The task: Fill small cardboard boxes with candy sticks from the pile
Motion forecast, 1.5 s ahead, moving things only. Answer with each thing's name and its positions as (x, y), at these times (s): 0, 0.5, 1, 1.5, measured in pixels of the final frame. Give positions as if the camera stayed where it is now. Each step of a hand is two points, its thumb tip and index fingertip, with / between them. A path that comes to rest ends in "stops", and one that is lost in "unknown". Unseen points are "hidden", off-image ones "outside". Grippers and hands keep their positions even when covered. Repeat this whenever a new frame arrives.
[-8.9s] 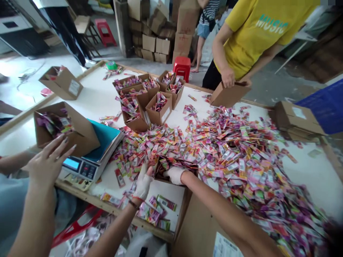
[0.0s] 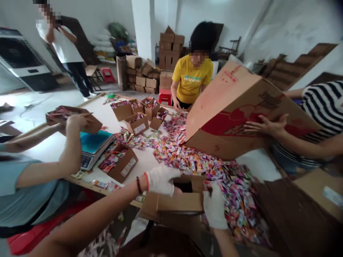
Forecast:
left hand: (176, 191)/(176, 180) (184, 213)/(180, 187) (185, 215)/(186, 183) (178, 207)/(187, 184)
right hand: (207, 191)/(206, 189) (188, 187)/(185, 188) (205, 185)/(202, 182) (223, 176)/(221, 178)

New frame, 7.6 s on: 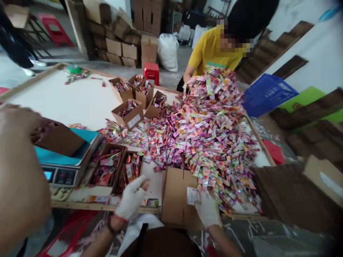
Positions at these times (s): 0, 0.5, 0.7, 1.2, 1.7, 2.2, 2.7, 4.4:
small cardboard box with white label: (182, 196) (204, 199) (224, 177) (228, 203) (219, 203) (234, 207) (229, 202) (185, 177)
right hand: (197, 201)/(195, 195) (225, 201)/(224, 203) (251, 190)/(245, 186) (253, 195)/(245, 193) (237, 207)/(237, 208) (238, 201)/(233, 193) (232, 191)/(226, 182) (220, 162)/(217, 149)

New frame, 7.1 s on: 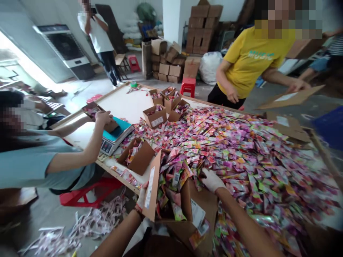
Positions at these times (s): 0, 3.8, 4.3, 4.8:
small cardboard box with white label: (171, 191) (127, 154) stops
small cardboard box with white label: (201, 218) (184, 205) (196, 214) (193, 218)
left hand: (150, 183)/(158, 186) (169, 174)/(165, 172) (181, 203)/(184, 183) (185, 229)/(189, 204)

